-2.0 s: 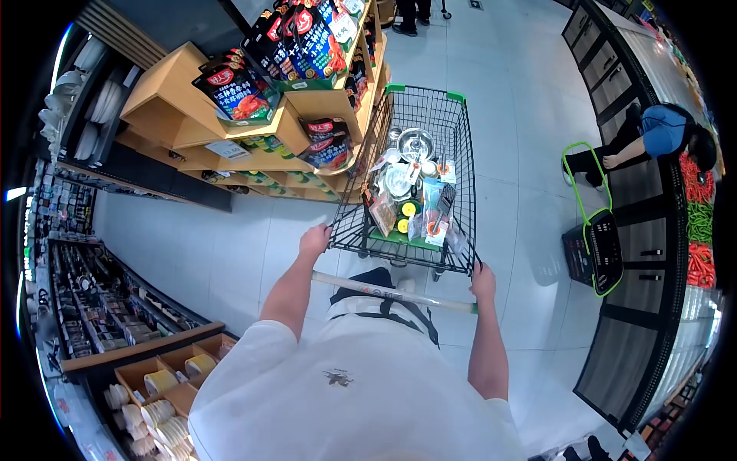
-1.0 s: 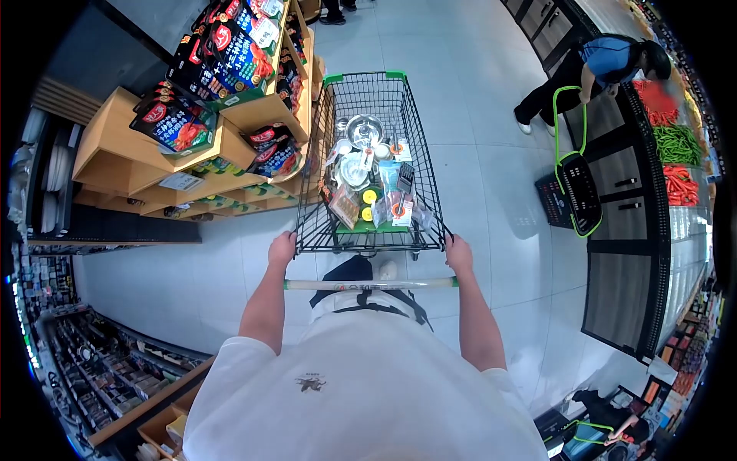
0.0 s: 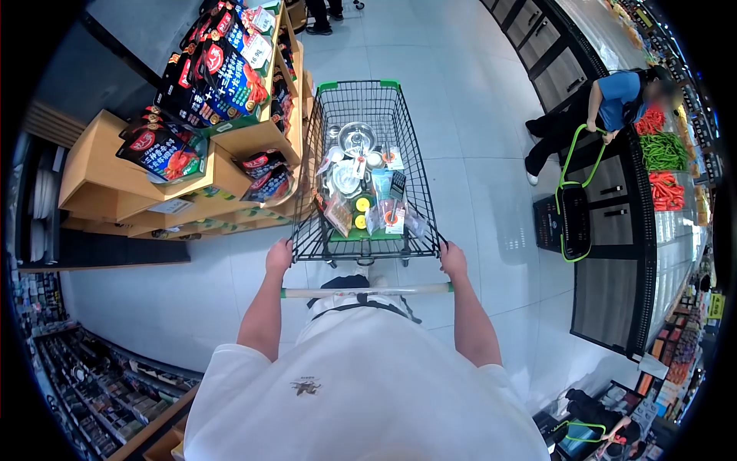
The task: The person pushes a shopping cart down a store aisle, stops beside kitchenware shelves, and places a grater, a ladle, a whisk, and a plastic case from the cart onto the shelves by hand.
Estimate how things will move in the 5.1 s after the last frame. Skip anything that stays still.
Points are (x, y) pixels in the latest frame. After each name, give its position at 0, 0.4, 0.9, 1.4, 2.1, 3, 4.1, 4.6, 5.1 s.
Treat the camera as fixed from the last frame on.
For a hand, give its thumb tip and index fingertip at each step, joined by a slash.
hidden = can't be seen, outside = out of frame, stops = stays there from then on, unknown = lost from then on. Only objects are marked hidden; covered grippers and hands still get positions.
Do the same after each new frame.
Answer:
black wire shopping cart with green corners: (363, 184) (364, 177) (369, 171) (378, 164) (404, 140) (427, 105) (470, 84) (490, 79) (502, 84)
left hand: (291, 241)/(287, 246) (293, 235)/(290, 241) (298, 226)/(294, 231) (308, 213)/(304, 218) (333, 184)/(327, 191) (356, 130)/(351, 135) (414, 91)/(402, 93) (432, 75)/(422, 76) (448, 69)/(440, 68)
right hand: (442, 242)/(443, 251) (444, 236)/(445, 245) (448, 231)/(449, 240) (455, 221)/(456, 230) (476, 194)/(476, 204) (486, 166)/(485, 174) (514, 132)/(514, 140) (523, 126)/(523, 133) (523, 134)/(522, 141)

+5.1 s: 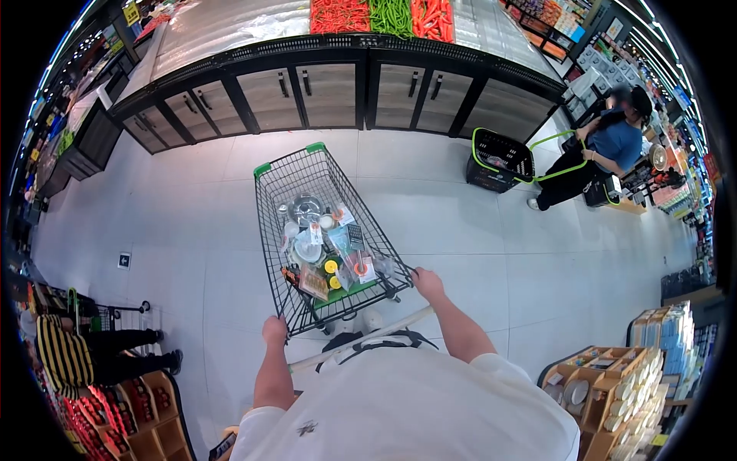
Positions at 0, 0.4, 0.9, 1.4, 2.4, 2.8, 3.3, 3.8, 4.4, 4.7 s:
black wire shopping cart with green corners: (324, 250) (345, 241) (375, 244) (410, 263) (460, 303) (476, 313) (495, 328) (505, 341) (516, 358) (519, 365)
left hand: (284, 316)/(278, 323) (291, 298)/(285, 304) (312, 280)/(304, 284) (341, 280)/(332, 281) (402, 288)/(393, 285) (429, 284)/(420, 281) (460, 287)/(452, 281) (482, 294)/(476, 286) (508, 307)/(504, 299) (517, 316)/(514, 308)
right hand: (413, 273)/(417, 276) (426, 284)/(429, 287) (439, 305)/(441, 309) (449, 335)/(449, 339) (459, 377)/(455, 379) (460, 382)/(455, 384) (466, 387)/(460, 390) (464, 392)/(458, 394) (469, 393)/(463, 395) (473, 395)/(466, 396)

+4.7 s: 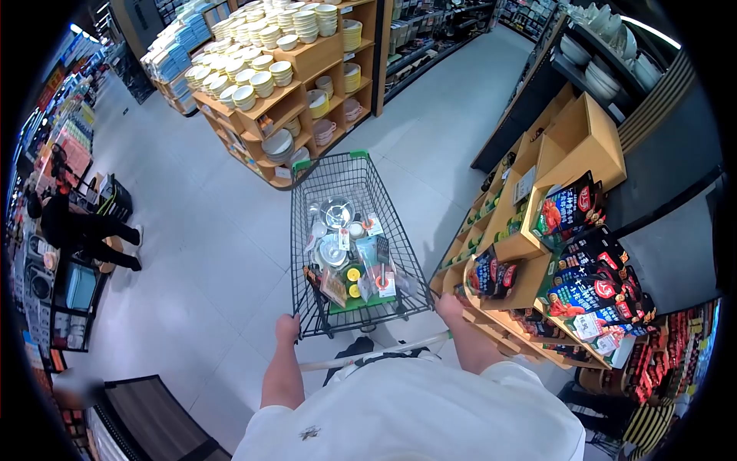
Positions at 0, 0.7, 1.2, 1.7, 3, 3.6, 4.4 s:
black wire shopping cart with green corners: (350, 255) (367, 229) (382, 202) (404, 167) (435, 116) (452, 96) (452, 75)
left hand: (299, 314)/(294, 323) (304, 281)/(296, 288) (315, 245)/(306, 253) (341, 194)/(332, 201) (386, 117)/(377, 122) (408, 91)/(399, 94) (411, 71)/(404, 73)
right hand: (438, 299)/(441, 302) (441, 286)/(443, 292) (448, 268)/(449, 270) (459, 229)/(460, 233) (472, 167)/(472, 173) (481, 135)/(479, 139) (478, 102)/(477, 106)

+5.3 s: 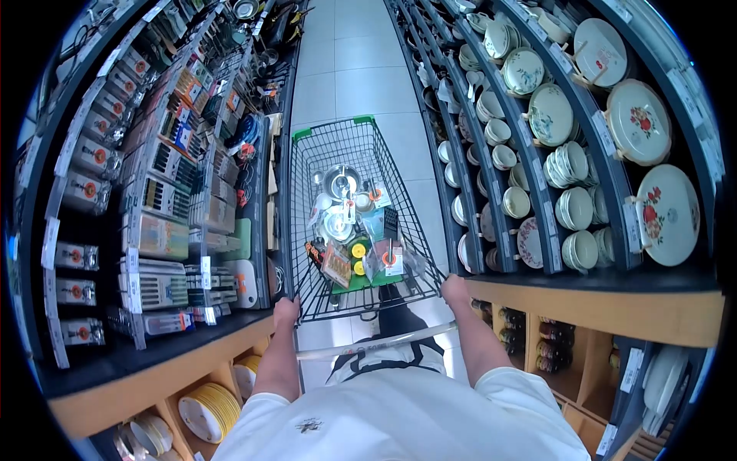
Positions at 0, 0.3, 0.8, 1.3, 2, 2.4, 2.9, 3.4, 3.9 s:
black wire shopping cart with green corners: (352, 230) (347, 195) (340, 143) (335, 102) (338, 64) (337, 45) (338, 29) (337, 16) (340, 6)
left hand: (298, 297)/(291, 305) (293, 265)/(287, 274) (287, 209)/(281, 219) (283, 151)/(277, 161) (290, 98)/(283, 106) (293, 72)/(286, 80) (295, 54)/(289, 61) (297, 35)/(292, 41) (304, 19)/(298, 24)
right hand: (450, 284)/(447, 284) (443, 247)/(442, 247) (430, 185)/(429, 188) (417, 139)/(418, 144) (406, 90)/(407, 95) (399, 65)/(400, 70) (392, 41)/(392, 45) (386, 28)/(387, 32) (384, 17)/(385, 21)

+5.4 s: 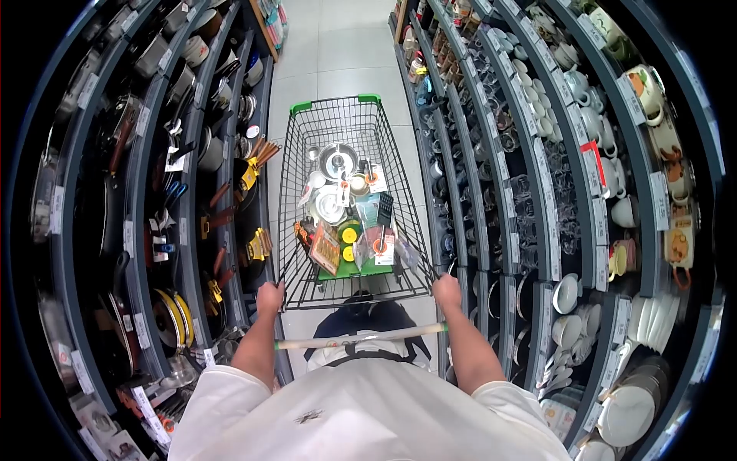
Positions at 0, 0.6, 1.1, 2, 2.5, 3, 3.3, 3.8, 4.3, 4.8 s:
black wire shopping cart with green corners: (347, 214) (342, 146) (339, 98) (333, 37) (335, 17) outside outside outside outside outside
left hand: (283, 282)/(277, 289) (276, 207)/(269, 216) (278, 155)/(271, 166) (279, 70)/(274, 78) (285, 44)/(278, 53) (289, 21)/(283, 29) (292, 10)/(285, 17) outside/(285, 2) outside outside
right hand: (441, 282)/(440, 279) (435, 207)/(434, 209) (428, 145)/(428, 150) (407, 69)/(407, 75) (401, 38)/(402, 44) (393, 12)/(394, 17) (389, 1)/(390, 6) outside outside outside

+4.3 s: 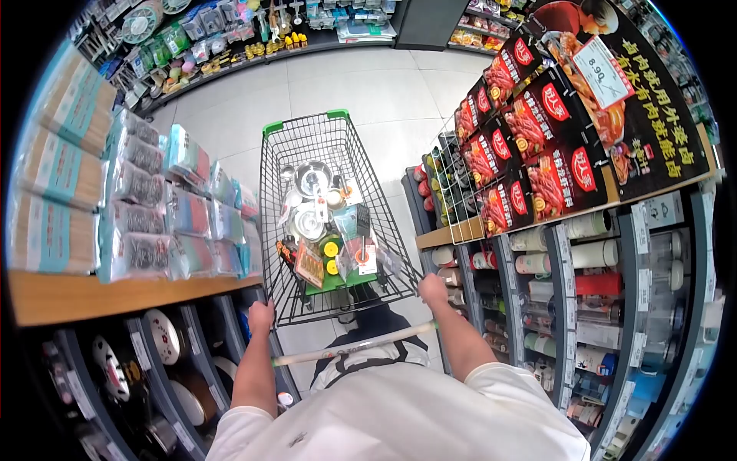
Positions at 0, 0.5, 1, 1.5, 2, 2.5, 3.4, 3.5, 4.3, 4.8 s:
black wire shopping cart with green corners: (327, 229) (318, 168) (311, 117) (308, 81) (315, 61) (328, 41) (339, 29) (339, 30) (344, 39) (340, 50)
left hand: (272, 300)/(266, 307) (257, 236)/(251, 246) (248, 170)/(241, 179) (242, 120)/(234, 128) (251, 92)/(243, 101) (266, 61)/(259, 68) (281, 34)/(273, 39) (281, 33)/(273, 38) (289, 31)/(283, 34) (291, 33)/(284, 35)
right hand: (427, 282)/(425, 284) (411, 221)/(410, 225) (395, 166)/(394, 171) (375, 131)/(374, 136) (374, 104)/(373, 109) (373, 79)/(374, 84) (363, 69)/(364, 74) (358, 70)/(359, 76) (329, 87)/(328, 91) (302, 100)/(303, 106)

